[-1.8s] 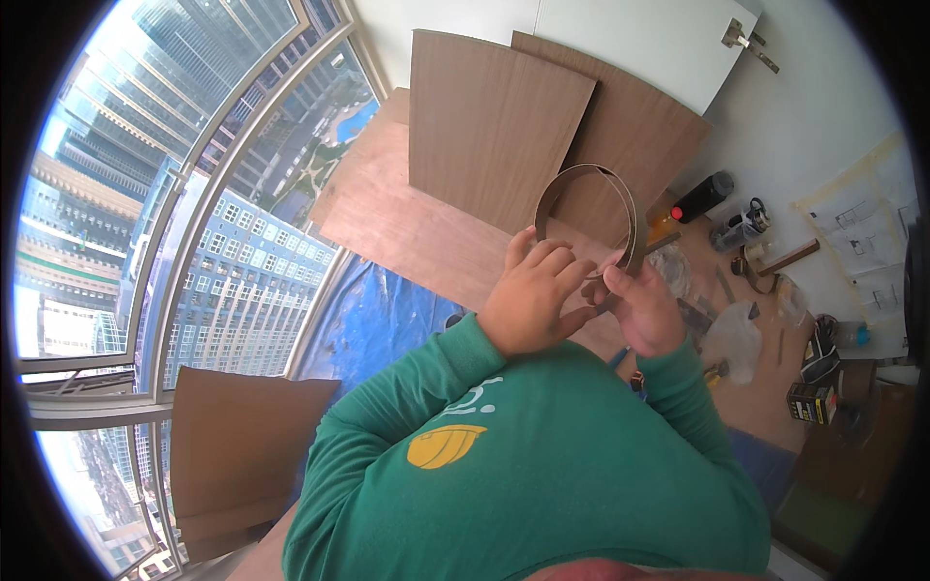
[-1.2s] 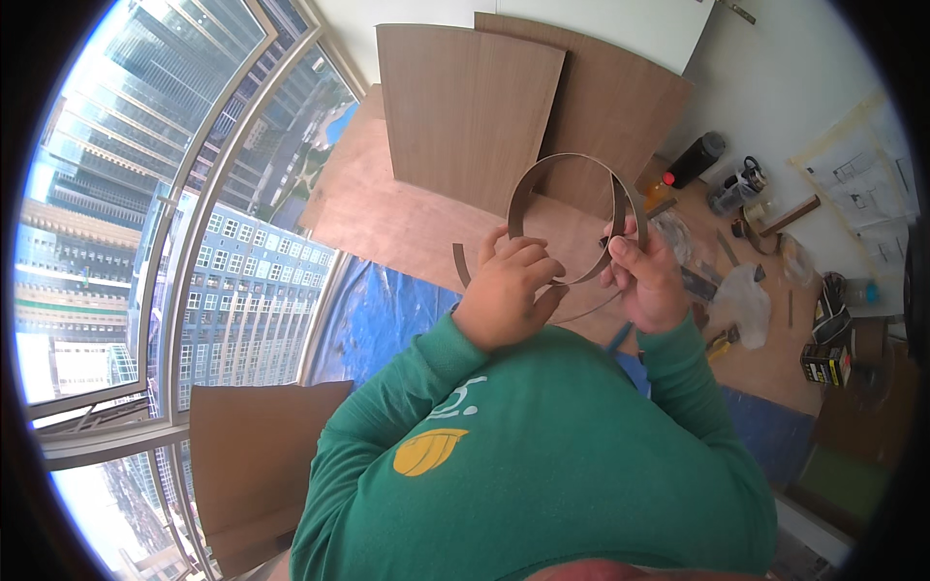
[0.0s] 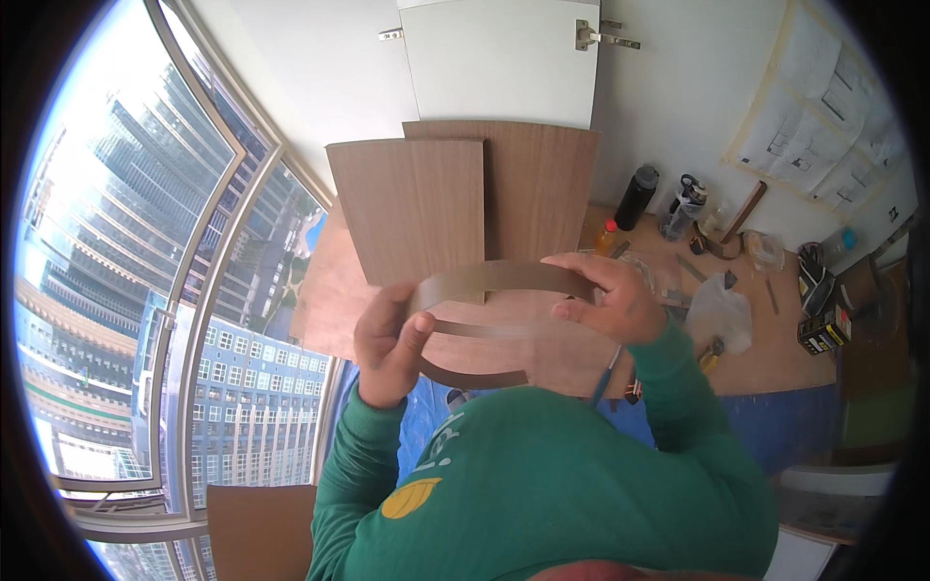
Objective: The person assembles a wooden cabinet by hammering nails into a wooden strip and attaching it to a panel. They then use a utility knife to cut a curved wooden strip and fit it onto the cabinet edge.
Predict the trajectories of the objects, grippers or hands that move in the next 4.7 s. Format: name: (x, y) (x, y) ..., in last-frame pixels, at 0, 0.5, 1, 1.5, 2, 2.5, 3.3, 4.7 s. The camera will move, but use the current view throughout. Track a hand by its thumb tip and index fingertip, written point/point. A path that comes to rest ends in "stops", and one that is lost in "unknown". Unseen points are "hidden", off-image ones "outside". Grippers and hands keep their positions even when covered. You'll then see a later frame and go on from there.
curved wood-grain edge strip: (494, 275) (424, 217) (446, 61) outside outside (378, 105) stops
small brown wooden panel: (413, 215) (413, 215) (413, 215) (413, 215) (413, 215) (413, 215) (418, 214) (379, 248)
left hand: (420, 313)/(416, 283) (246, 296)/(254, 275) (239, 150)/(244, 132) (269, 39)/(266, 41) (343, 48)/(340, 49) (384, 81)/(372, 69) (382, 157)/(379, 146) (285, 208)/(285, 202)
right hand: (557, 307)/(550, 264) (657, 260)/(652, 239) (746, 59)/(737, 44) outside (671, 36)/(677, 37) (686, 59)/(697, 62) (584, 354)/(583, 359) (415, 207)/(433, 217)

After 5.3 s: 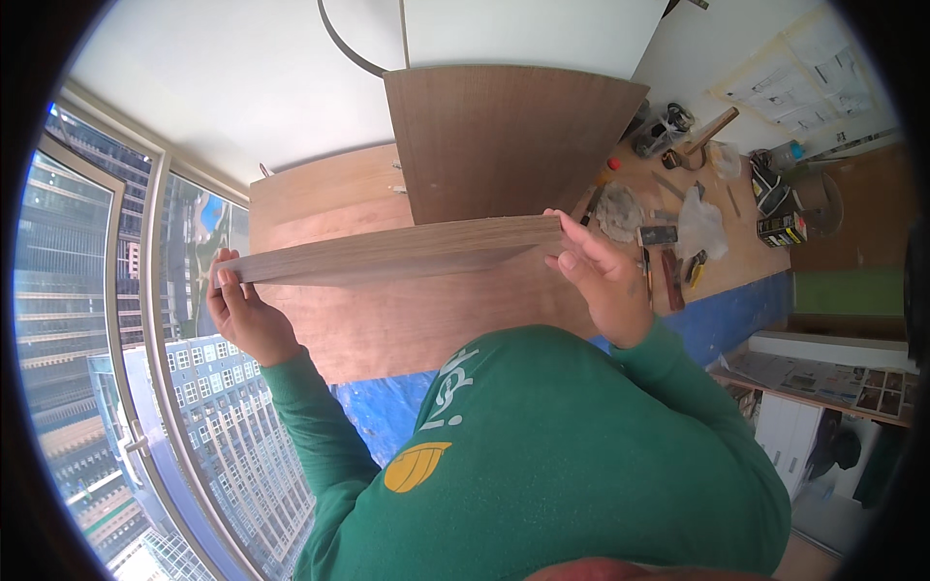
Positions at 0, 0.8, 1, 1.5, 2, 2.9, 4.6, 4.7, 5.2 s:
small brown wooden panel: (404, 256) (386, 259) (380, 262) (392, 270) (390, 268) (382, 280) (441, 225) (463, 237) (432, 293)
left hand: (218, 275)/(219, 259) (219, 278)/(218, 261) (220, 283)/(218, 266) (223, 297)/(219, 278) (221, 296)/(218, 277) (229, 307)/(237, 272) (404, 239)/(363, 204) (443, 258)/(413, 218) (420, 312)/(413, 277)
right hand: (564, 256)/(556, 214) (527, 222)/(527, 220) (484, 230)/(492, 229) (541, 242)/(549, 239) (509, 235)/(524, 234) (474, 266)/(477, 225) (537, 296)/(532, 293) (511, 309)/(506, 304) (602, 318)/(600, 319)

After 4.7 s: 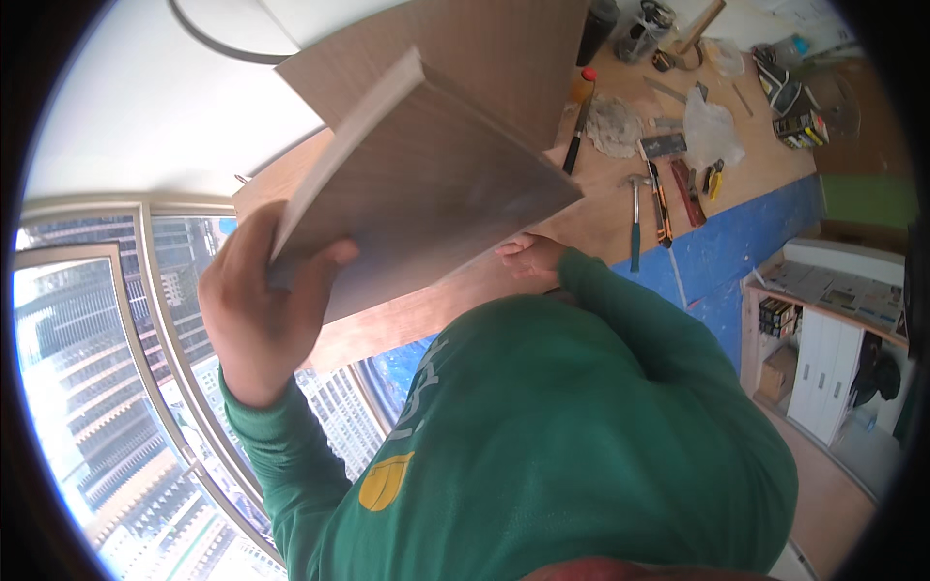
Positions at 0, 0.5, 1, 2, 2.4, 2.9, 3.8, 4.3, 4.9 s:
small brown wooden panel: (414, 196) (432, 252) (473, 254) (422, 327) (402, 275) (374, 263) (374, 265) (389, 271) (390, 270)
left hand: (345, 244)/(298, 213) (366, 296)/(343, 264) (407, 285)/(400, 244) (535, 210)/(515, 204) (267, 318)/(245, 313) (212, 352)/(211, 344) (225, 353)/(212, 362) (237, 350)/(221, 367) (236, 347)/(219, 350)
right hand: (509, 253)/(505, 247) (617, 245)/(616, 246) (647, 235)/(648, 237) (625, 232)/(636, 221) (631, 231)/(630, 231) (630, 236)/(632, 233) (645, 218)/(658, 207) (650, 219)/(658, 214) (651, 228)/(656, 224)

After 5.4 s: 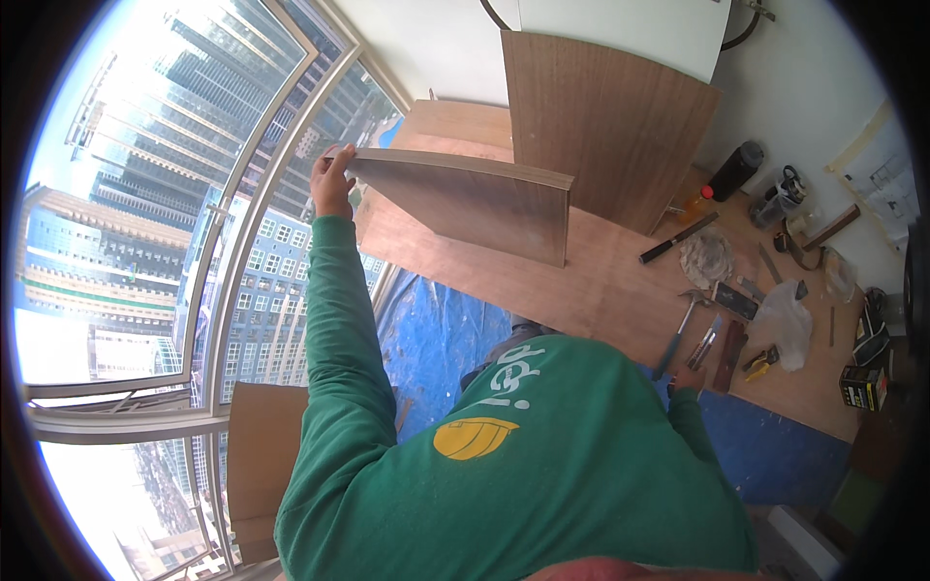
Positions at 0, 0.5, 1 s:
left hand: (348, 147)/(337, 145) (406, 129)/(409, 115) (465, 135)/(462, 138)

